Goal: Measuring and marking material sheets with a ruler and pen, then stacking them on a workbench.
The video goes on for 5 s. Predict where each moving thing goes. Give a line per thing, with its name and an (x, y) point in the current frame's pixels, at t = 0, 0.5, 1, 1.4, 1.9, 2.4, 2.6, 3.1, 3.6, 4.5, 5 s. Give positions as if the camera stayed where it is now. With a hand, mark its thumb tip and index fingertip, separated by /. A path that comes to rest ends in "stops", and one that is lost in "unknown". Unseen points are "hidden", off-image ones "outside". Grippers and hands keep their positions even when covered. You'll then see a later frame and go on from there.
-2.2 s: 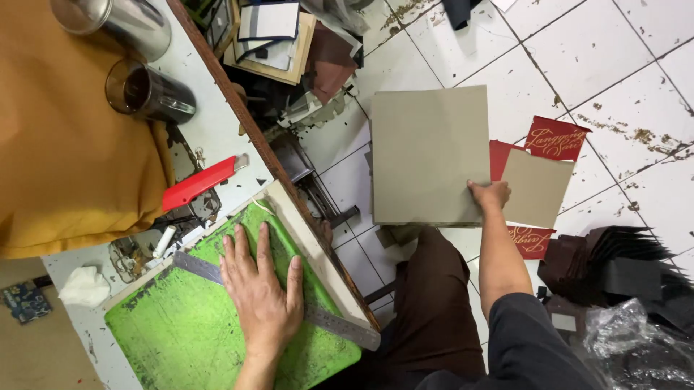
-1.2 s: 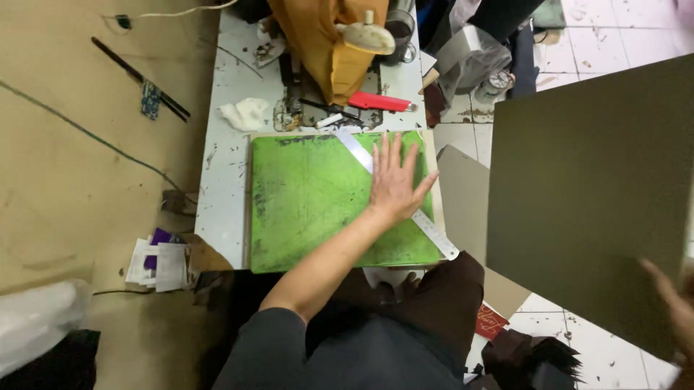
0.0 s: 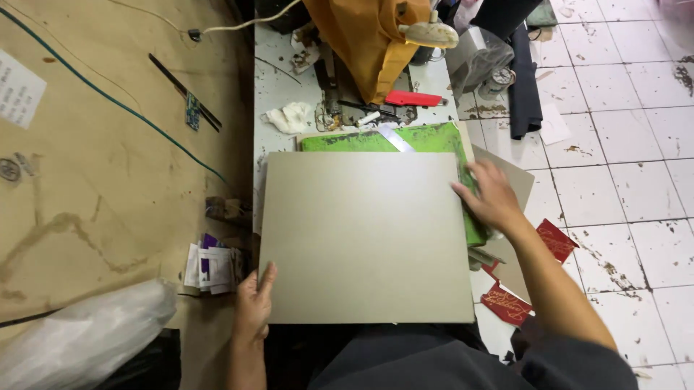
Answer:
large grey-beige board sheet: (364, 237) (370, 231) (368, 212) stops
steel ruler: (397, 140) (474, 191) (589, 179) (519, 152) (415, 188) (410, 204) (410, 204) (412, 205) (403, 209) (355, 187) (360, 177)
black pen: (369, 109) (369, 109) (369, 109) (369, 109) (369, 109) (369, 109) (364, 113) (401, 105) (520, 159) (435, 182) (405, 165)
left hand: (272, 265)/(281, 268) (280, 271)/(285, 267) (299, 268)/(273, 275) (307, 253)/(273, 244) (313, 218)/(282, 200) (377, 145)/(360, 129) (377, 148)/(361, 129) (392, 166)/(392, 142) (402, 225)/(408, 211) (367, 180)/(363, 182) (275, 213)/(262, 205)
right hand: (453, 185)/(463, 168) (515, 204)/(517, 215) (670, 163)/(663, 185) (495, 156)/(486, 168) (441, 232)/(435, 195) (401, 127)/(400, 121) (389, 116)/(389, 116) (420, 119)/(421, 109) (500, 178)/(494, 172) (421, 195)/(417, 165) (409, 171)/(395, 159)

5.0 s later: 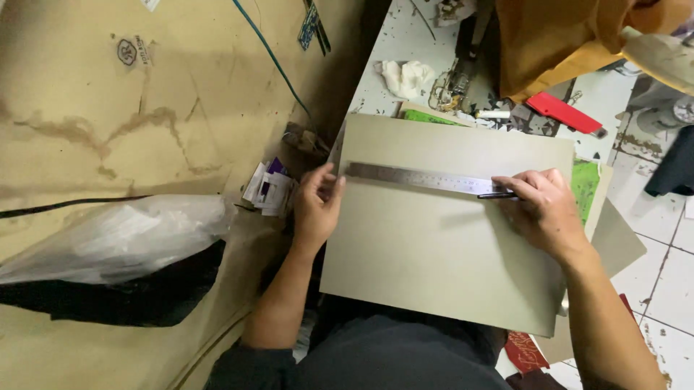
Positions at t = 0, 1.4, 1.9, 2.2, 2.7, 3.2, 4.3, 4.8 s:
steel ruler: (445, 181) (426, 190) (423, 192) (422, 191) (422, 190) (422, 190) (534, 217) (553, 214)
black pen: (504, 195) (628, 190) (554, 179) (548, 182) (547, 181) (547, 182) (646, 250) (677, 232)
left hand: (342, 181)/(333, 167) (344, 176)/(339, 171) (342, 175)/(337, 171) (343, 175)/(338, 171) (344, 174)/(338, 170) (345, 174)/(338, 170) (472, 214)/(471, 188) (487, 222)/(496, 191)
right hand: (504, 203)/(496, 183) (591, 174)/(562, 180) (501, 186)/(508, 180) (500, 187)/(504, 180) (500, 185)/(503, 179) (500, 185)/(503, 179) (596, 219)/(611, 228) (622, 207)/(637, 222)

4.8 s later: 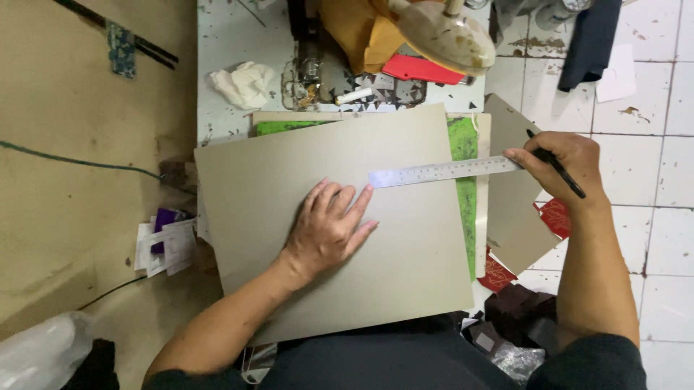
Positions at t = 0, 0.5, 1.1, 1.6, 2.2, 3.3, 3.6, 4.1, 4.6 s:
steel ruler: (455, 169) (449, 169) (452, 167) (451, 167) (459, 193) (406, 207) (403, 215) stops
black pen: (556, 165) (550, 161) (552, 159) (549, 159) (532, 277) (424, 296) (495, 313) (473, 277) (472, 273)
left hand: (375, 221)/(370, 189) (375, 223)/(372, 191) (374, 221)/(371, 189) (373, 224)/(367, 188) (348, 181)/(338, 148) (392, 134)/(383, 115) stops
right hand: (507, 151)/(524, 162) (503, 149)/(522, 157) (504, 147)/(523, 157) (501, 147)/(519, 157) (496, 275)/(506, 241) (405, 279)/(421, 256) (469, 292)/(455, 266) (429, 264)/(432, 260) (428, 258)/(431, 257)

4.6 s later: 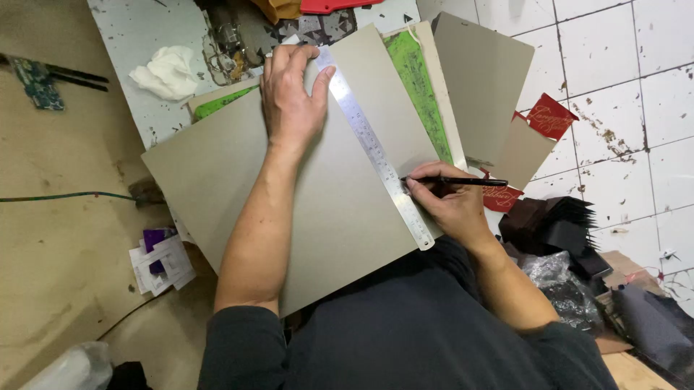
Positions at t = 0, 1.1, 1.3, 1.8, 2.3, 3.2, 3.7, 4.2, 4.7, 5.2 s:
steel ruler: (375, 151) (375, 151) (375, 150) (375, 149) (382, 161) (424, 239) (423, 238) (424, 239) (424, 236) (350, 266)
black pen: (455, 181) (450, 173) (449, 173) (449, 175) (438, 232) (453, 296) (453, 295) (454, 295) (452, 297) (419, 306)
left hand: (330, 68)/(316, 52) (329, 69)/(316, 52) (329, 69)/(316, 52) (330, 69)/(317, 52) (344, 92)/(329, 65) (409, 216)/(396, 186) (407, 215)/(395, 185) (408, 216)/(395, 185) (407, 217)/(394, 186) (328, 305)/(320, 278)
right hand: (410, 182)/(411, 179) (406, 174)/(407, 169) (405, 173)/(407, 169) (406, 173)/(407, 170) (407, 231)/(424, 204) (439, 289)/(445, 269) (440, 288)/(445, 269) (441, 288)/(445, 268) (441, 288)/(445, 269) (409, 300)/(397, 279)

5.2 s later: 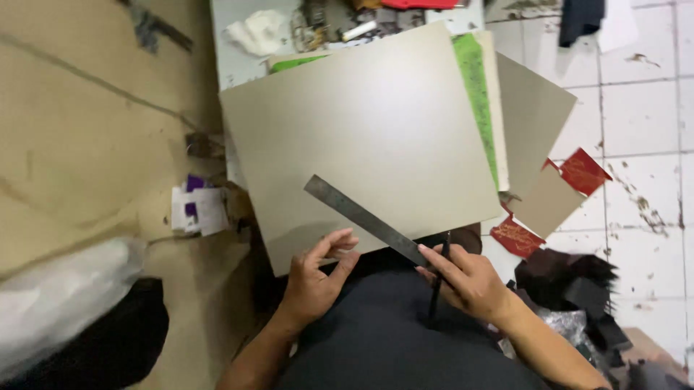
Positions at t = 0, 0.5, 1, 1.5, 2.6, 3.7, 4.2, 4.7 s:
steel ruler: (380, 230) (367, 229) (370, 235) (369, 235) (376, 232) (373, 234) (372, 233) (365, 236)
black pen: (439, 278) (403, 231) (410, 233) (472, 196) (506, 181) (470, 192) (472, 192) (433, 202)
left hand: (355, 255)/(351, 231) (271, 258)/(263, 253) (280, 259)/(265, 259) stops
right hand: (429, 274)/(423, 247) (402, 232)/(379, 218) (414, 235)/(389, 220) (443, 191)/(422, 189) (462, 194)/(466, 191) (433, 207)/(433, 204) (434, 207)/(436, 204) (400, 221)/(400, 213)

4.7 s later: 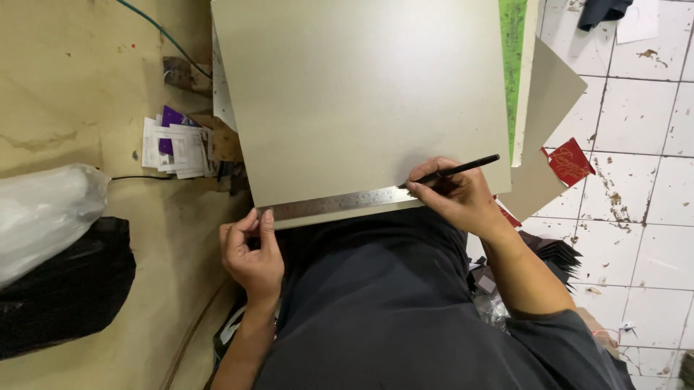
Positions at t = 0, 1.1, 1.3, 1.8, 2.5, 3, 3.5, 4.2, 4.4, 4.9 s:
steel ruler: (367, 199) (364, 199) (364, 198) (368, 198) (360, 200) (364, 200) (373, 202) (474, 183) stops
black pen: (450, 171) (437, 172) (438, 173) (441, 174) (445, 174) (441, 194) (455, 185) (576, 172) stops
left hand: (268, 213)/(256, 212) (269, 212)/(257, 216) (269, 213)/(258, 216) (271, 213)/(260, 215) (269, 214)/(258, 215) (270, 214)/(259, 214) (293, 216)/(270, 214) (387, 215)/(395, 205) stops
right hand: (410, 187)/(412, 179) (398, 185)/(400, 178) (399, 186)/(398, 179) (400, 186)/(400, 179) (403, 184)/(405, 178) (442, 193)/(423, 178) (455, 194)/(455, 191) (534, 169)/(549, 173) (533, 167)/(546, 169) (535, 163)/(548, 169)

